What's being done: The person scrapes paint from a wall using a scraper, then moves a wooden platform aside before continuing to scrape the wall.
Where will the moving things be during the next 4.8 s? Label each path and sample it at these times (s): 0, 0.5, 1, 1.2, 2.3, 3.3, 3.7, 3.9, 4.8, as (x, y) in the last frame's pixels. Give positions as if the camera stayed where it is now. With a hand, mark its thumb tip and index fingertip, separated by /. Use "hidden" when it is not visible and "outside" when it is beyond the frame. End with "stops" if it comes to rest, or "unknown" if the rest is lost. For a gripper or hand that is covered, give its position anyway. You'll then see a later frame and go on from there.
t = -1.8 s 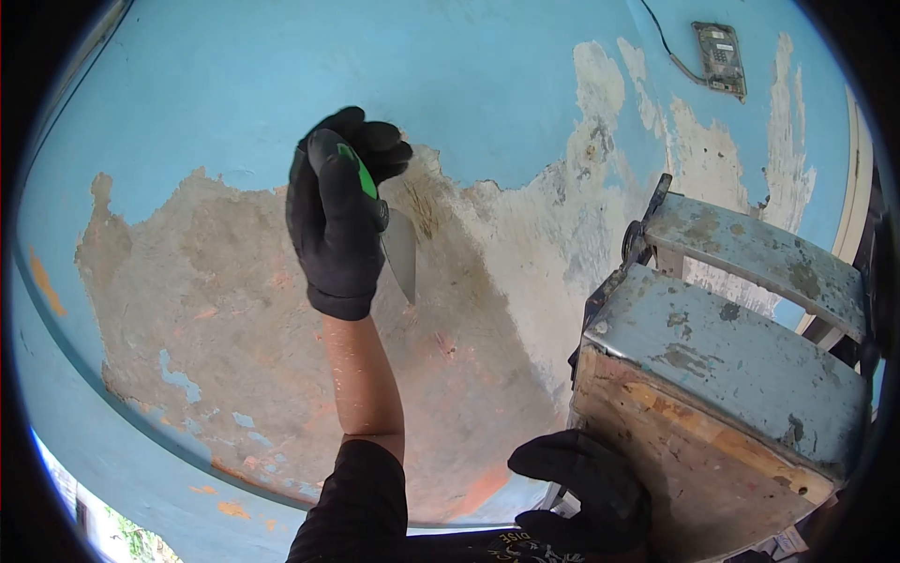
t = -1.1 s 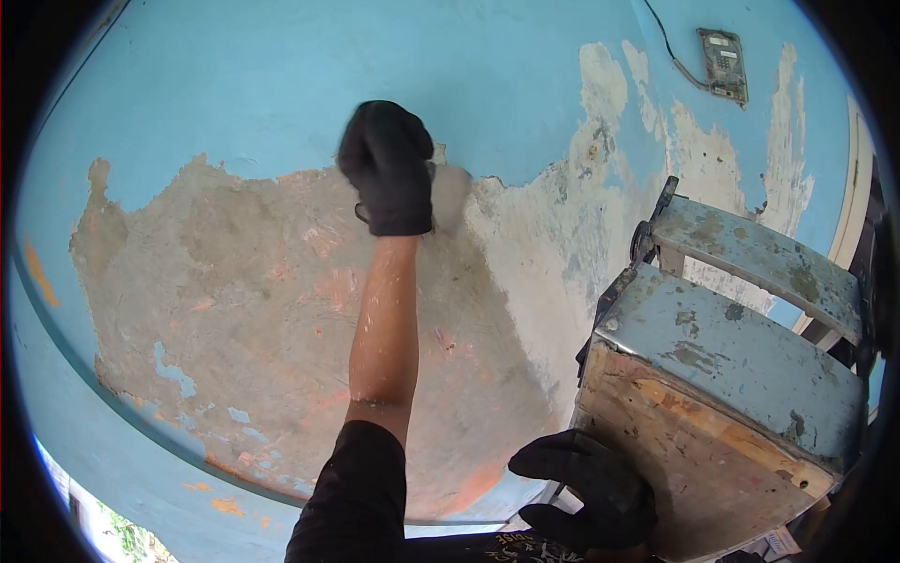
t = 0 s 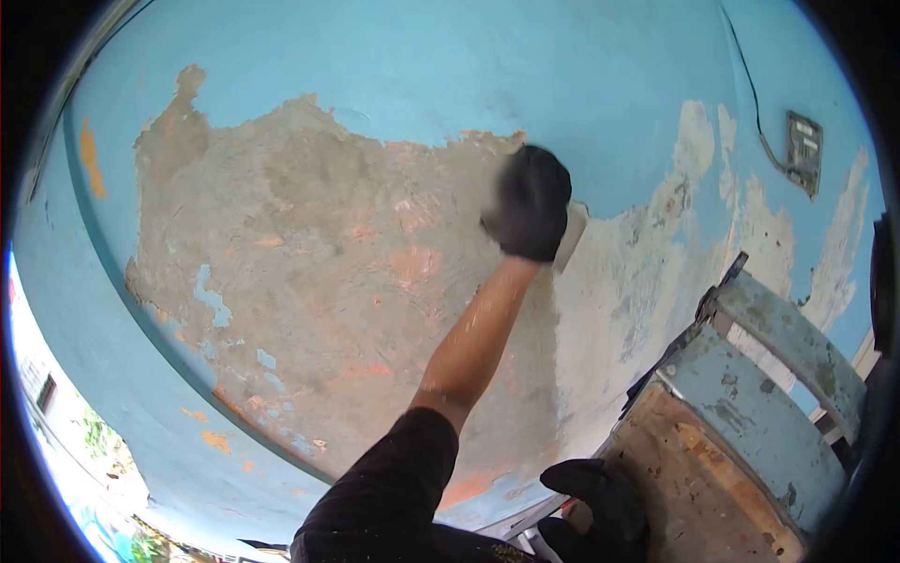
metal paint scraper with green and black handle: (558, 229) (246, 196) (243, 189) (270, 203) (246, 215) (317, 198) (316, 208) (308, 229) (292, 254)
left hand: (548, 157)/(555, 178) (168, 220)/(193, 206) (176, 177)/(201, 185) (206, 173)/(232, 172) (249, 360)/(230, 349) (246, 388)/(229, 372) (256, 393)/(212, 360) (260, 398)/(202, 357) (252, 381)/(235, 358)
right hand: (553, 524)/(561, 479) (543, 505)/(543, 464) (536, 515)/(535, 471) (539, 503)/(548, 450) (200, 212)/(232, 220) (311, 183)/(309, 174) (297, 187)/(311, 179) (281, 207)/(304, 196) (274, 278)/(300, 277)

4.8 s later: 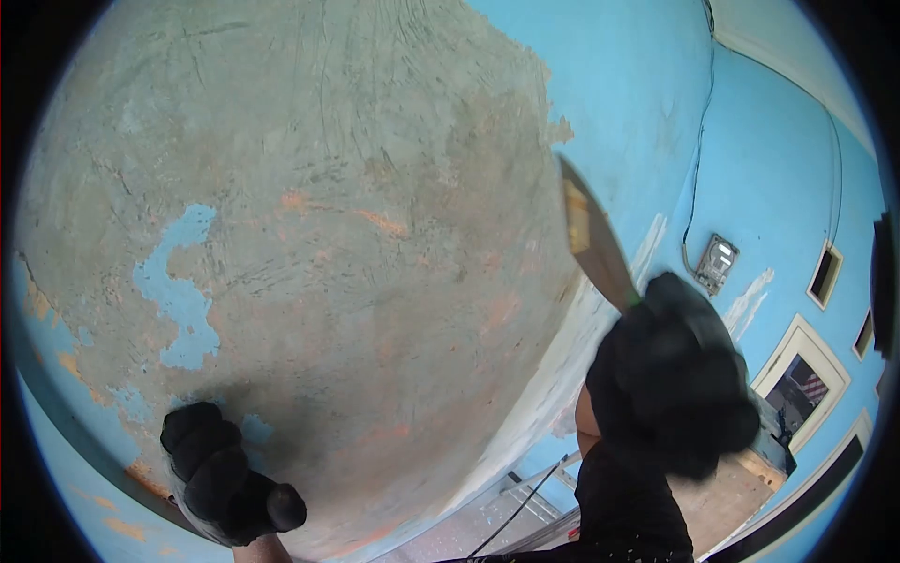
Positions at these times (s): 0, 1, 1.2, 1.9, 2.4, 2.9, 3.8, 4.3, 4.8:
metal paint scraper with green and black handle: (629, 300) (623, 216) (625, 206) (625, 204) (609, 221) (623, 394) (668, 226) (697, 297) (614, 251)
left hand: (279, 492)/(232, 450) (291, 480)/(244, 441) (289, 477)/(242, 439) (295, 479)/(245, 433) (300, 473)/(250, 432) (305, 468)/(253, 427) (312, 471)/(257, 433) (318, 463)/(263, 434) (317, 467)/(259, 428)
right hand: (674, 338)/(653, 337) (610, 227)/(598, 219) (655, 246)/(639, 229) (618, 208)/(613, 192) (581, 301)/(586, 269) (617, 305)/(600, 303) (635, 237)/(669, 230) (683, 388)/(683, 389) (597, 302)/(589, 288)

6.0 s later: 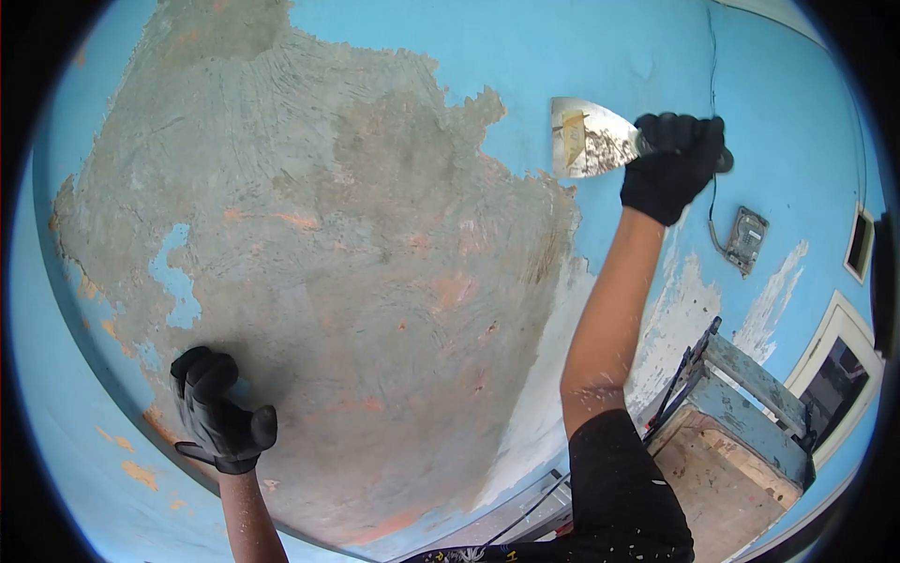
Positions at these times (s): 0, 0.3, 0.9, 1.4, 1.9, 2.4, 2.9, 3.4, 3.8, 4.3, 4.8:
metal paint scraper with green and black handle: (633, 142) (632, 150) (659, 176) (632, 171) (661, 170) (634, 168) (655, 166) (630, 164) (649, 167) (627, 160) (595, 161)
left hand: (273, 398)/(228, 370) (282, 392)/(238, 366) (286, 382)/(244, 360) (287, 386)/(247, 363) (288, 382)/(248, 359) (290, 385)/(248, 364) (294, 383)/(249, 359) stops
right hand: (723, 130)/(699, 154) (707, 136)/(687, 159) (724, 179)/(702, 198) (709, 167)/(682, 189) (730, 166)/(707, 190) (710, 157)/(687, 187) (720, 162)/(697, 185) (699, 143)/(681, 172) (731, 165)/(707, 191) (694, 144)/(680, 168) (665, 138)/(651, 155)

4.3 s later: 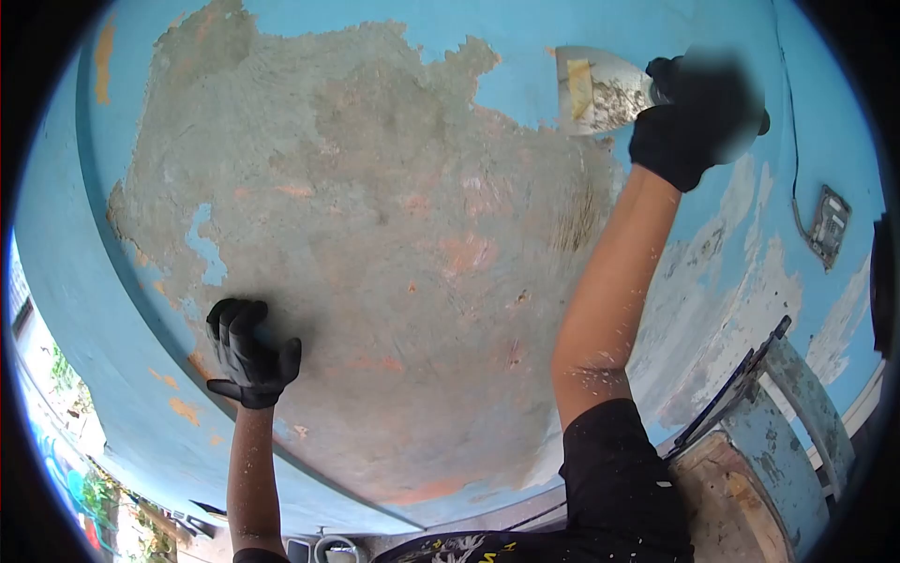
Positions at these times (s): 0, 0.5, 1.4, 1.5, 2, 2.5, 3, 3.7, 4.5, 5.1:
metal paint scraper with green and black handle: (647, 94) (597, 96) (401, 291) (377, 345) (374, 422) (320, 51) (219, 58) (326, 73) (338, 44) (398, 71)
left hand: (296, 332)/(260, 307) (294, 334)/(258, 308) (295, 348)/(262, 310) (299, 360)/(267, 317) (380, 414)/(373, 398) outside (174, 5)/outside (227, 34)/(270, 14) outside (360, 15)/(360, 15)
right hand: (729, 67)/(719, 101) (684, 58)/(670, 82) (369, 287)/(365, 251) (338, 353)/(338, 308) (526, 462)/(554, 408) (606, 425)/(609, 399) (596, 420)/(594, 401) (606, 429)/(602, 408) (613, 440)/(603, 419) (611, 439)/(607, 417)

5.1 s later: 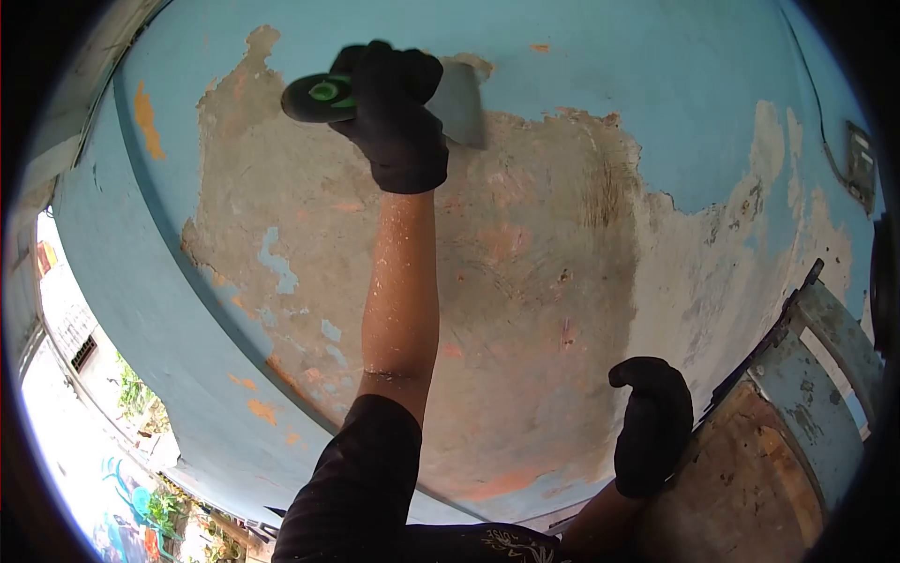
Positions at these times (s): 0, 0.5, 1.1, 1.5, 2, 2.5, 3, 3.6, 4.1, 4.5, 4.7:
metal paint scraper with green and black handle: (401, 103) (341, 139) (347, 133) (385, 146) (410, 146) (430, 171) (446, 187) (437, 122) (446, 277) (492, 502) (521, 483)
left hand: (359, 68)/(360, 66) (305, 114)/(332, 103) (338, 100)/(344, 76) (395, 109)/(400, 91) (359, 112)/(387, 105) (418, 152)/(417, 148) (478, 144)/(466, 109) (416, 82)/(431, 72) (478, 258)/(478, 234) (511, 477)/(511, 467) (524, 498)/(526, 486)
right hand: (637, 395)/(631, 372) (642, 392)/(633, 374) (637, 394)/(631, 376) (641, 400)/(637, 378) (634, 408)/(631, 380) (638, 407)/(637, 379) (636, 406)/(637, 377) (636, 407)/(635, 378) (618, 369)/(609, 358) (517, 457)/(528, 419) (504, 488)/(518, 463)

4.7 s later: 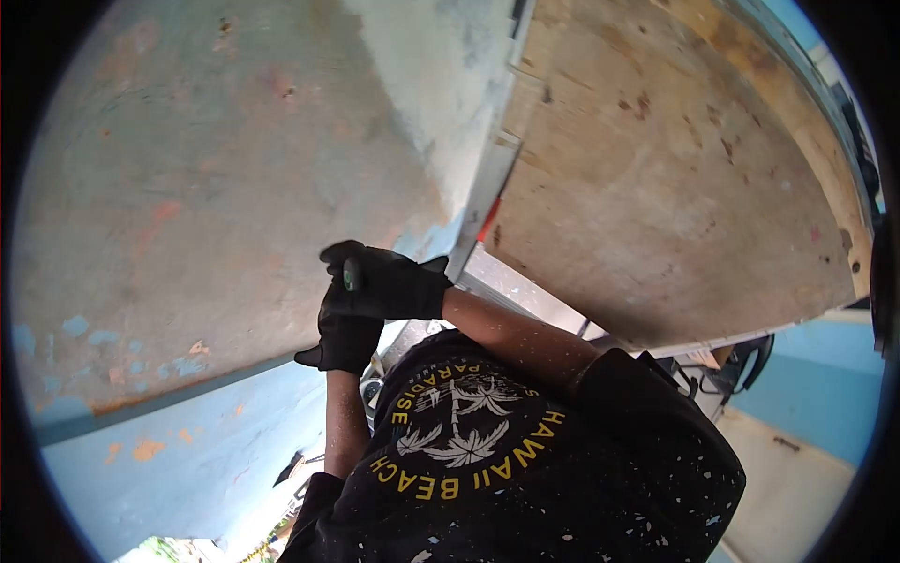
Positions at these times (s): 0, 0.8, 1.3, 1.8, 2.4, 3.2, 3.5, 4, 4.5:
metal paint scraper with green and black handle: (353, 279) (494, 326) (660, 360) (669, 344) (680, 361) (675, 380) (629, 361) (334, 383) hidden
left hand: (372, 291)/(362, 277) (442, 319)/(448, 284) (518, 236)/(492, 170) (513, 230)/(486, 172) (497, 222)/(476, 176) (494, 217)/(478, 175) (504, 242)/(467, 186) (386, 347)/(302, 277) unknown
right hand: (337, 300)/(330, 261) (562, 393)/(534, 377) (767, 429)/(737, 407) (706, 305)/(721, 308) (688, 371)/(672, 362) (641, 393)/(656, 370) (583, 343)/(604, 322) (280, 445)/(219, 402) (755, 138)/outside

